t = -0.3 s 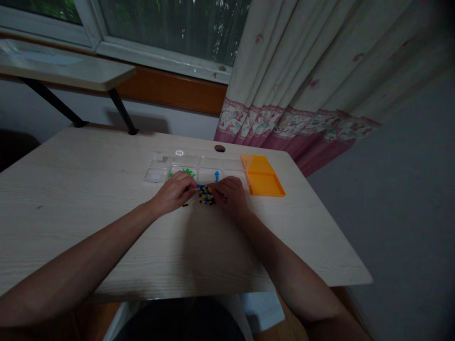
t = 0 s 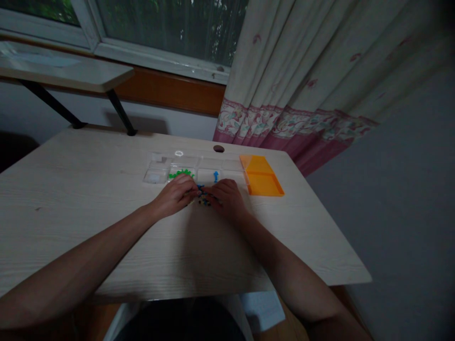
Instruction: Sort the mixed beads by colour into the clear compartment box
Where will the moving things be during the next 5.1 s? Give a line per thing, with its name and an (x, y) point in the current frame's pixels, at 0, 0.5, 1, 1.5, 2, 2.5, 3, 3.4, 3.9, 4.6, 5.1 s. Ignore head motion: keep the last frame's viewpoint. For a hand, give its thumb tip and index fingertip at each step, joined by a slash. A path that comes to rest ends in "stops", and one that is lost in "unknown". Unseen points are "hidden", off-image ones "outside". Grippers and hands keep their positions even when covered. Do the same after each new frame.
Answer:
left hand: (198, 192)/(195, 195) (199, 196)/(197, 197) (198, 193)/(200, 192) (195, 188)/(200, 184) (194, 188)/(199, 184) (193, 194)/(200, 190) (195, 191)/(196, 190) (198, 196)/(201, 190) (198, 198)/(204, 193) (191, 185)/(195, 180) (192, 185)/(196, 181)
right hand: (206, 197)/(202, 191) (203, 199)/(201, 199) (208, 192)/(206, 192) (229, 174)/(228, 174) (226, 176)/(223, 173) (224, 177)/(221, 177) (222, 179)/(219, 178) (206, 197)/(203, 192) (202, 200)/(201, 200) (232, 174)/(231, 173) (226, 176)/(222, 173)

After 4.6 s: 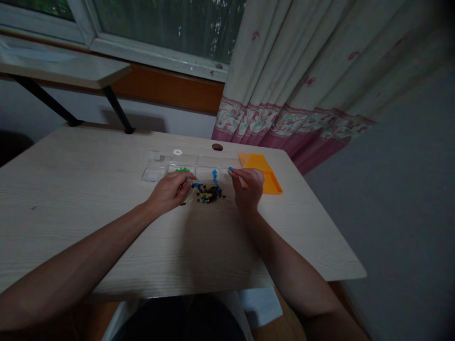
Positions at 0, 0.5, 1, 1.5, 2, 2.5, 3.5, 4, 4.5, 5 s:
small blue bead: hidden hidden hidden hidden hidden hidden hidden hidden (199, 191) (222, 174)
left hand: (190, 184)/(194, 179) (191, 183)/(194, 179) (192, 191)/(197, 185) (193, 193)/(194, 190) (194, 191)/(194, 190) (194, 193)/(196, 188) (194, 192)/(193, 191) (195, 188)/(193, 189) (198, 191)/(195, 192) (193, 183)/(191, 185)
right hand: (231, 172)/(230, 171) (224, 174)/(221, 172) (222, 175)/(219, 175) (221, 175)/(218, 175) (220, 177)/(217, 177) (219, 177)/(216, 178) (219, 178)/(215, 178) (206, 191)/(204, 187) (200, 197)/(197, 196) (222, 177)/(219, 178)

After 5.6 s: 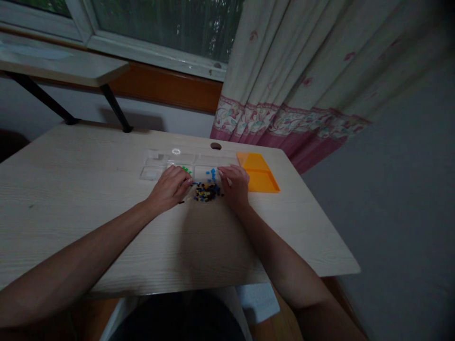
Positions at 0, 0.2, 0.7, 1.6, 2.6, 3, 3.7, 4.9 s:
right hand: (222, 173)/(218, 169) (221, 174)/(217, 170) (218, 175)/(215, 174) (216, 176)/(213, 175) (204, 189)/(202, 188) (221, 173)/(219, 171) (219, 174)/(216, 173) (201, 192)/(199, 189)

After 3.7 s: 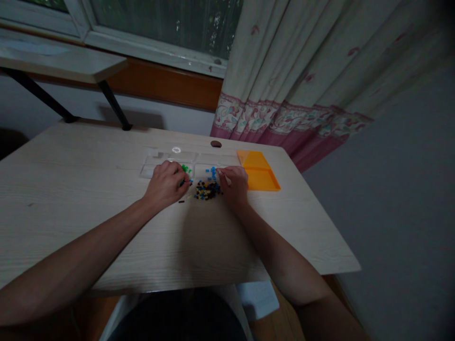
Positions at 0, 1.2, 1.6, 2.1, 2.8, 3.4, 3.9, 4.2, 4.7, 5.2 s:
left hand: (188, 182)/(187, 181) (195, 188)/(195, 187) (195, 189)/(198, 186) (186, 176)/(190, 172) (185, 177)/(189, 174) (187, 185)/(191, 182) (187, 187)/(189, 183) (190, 189)/(190, 186) (192, 187)/(189, 187) (194, 185)/(194, 186)
right hand: (220, 172)/(217, 171) (202, 190)/(199, 187) (198, 193)/(197, 192) (227, 172)/(224, 170) (221, 170)/(217, 170) (219, 170)/(216, 172) (218, 172)/(215, 173) (218, 172)/(215, 174) (218, 172)/(214, 175) (204, 188)/(201, 184)

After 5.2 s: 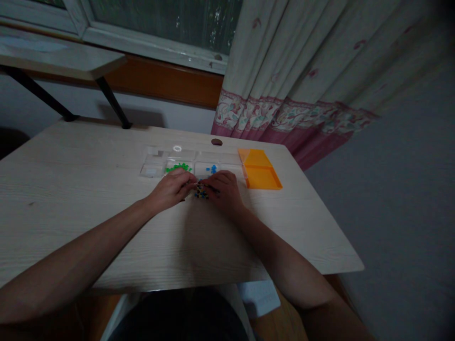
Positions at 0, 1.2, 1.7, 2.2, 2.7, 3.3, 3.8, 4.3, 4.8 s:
left hand: (195, 184)/(194, 185) (183, 169)/(186, 168) (183, 175)/(179, 178) (187, 184)/(181, 184) (193, 191)/(191, 187) (193, 187)/(189, 188) (194, 191)/(190, 185) (185, 184)/(187, 181) (190, 187)/(179, 183)
right hand: (204, 186)/(201, 183) (223, 170)/(220, 168) (222, 169)/(220, 168) (221, 169)/(218, 170) stops

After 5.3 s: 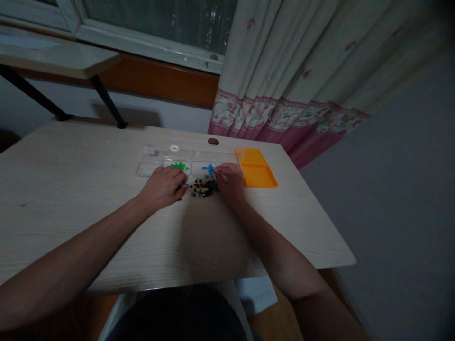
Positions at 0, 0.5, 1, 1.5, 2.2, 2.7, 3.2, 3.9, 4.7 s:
left hand: (187, 188)/(182, 185) (188, 187)/(186, 185) (190, 188)/(188, 187) (193, 188)/(191, 187) (191, 185)/(192, 184) (189, 182)/(191, 180) (190, 187)/(199, 179) (188, 187)/(196, 182) (184, 189)/(190, 186)
right hand: (215, 170)/(213, 172) (215, 169)/(213, 172) (213, 172)/(210, 174) (199, 190)/(196, 186) (201, 187)/(199, 186) (217, 169)/(214, 168) (213, 171)/(212, 171) (213, 172)/(210, 172) (211, 174)/(208, 173)

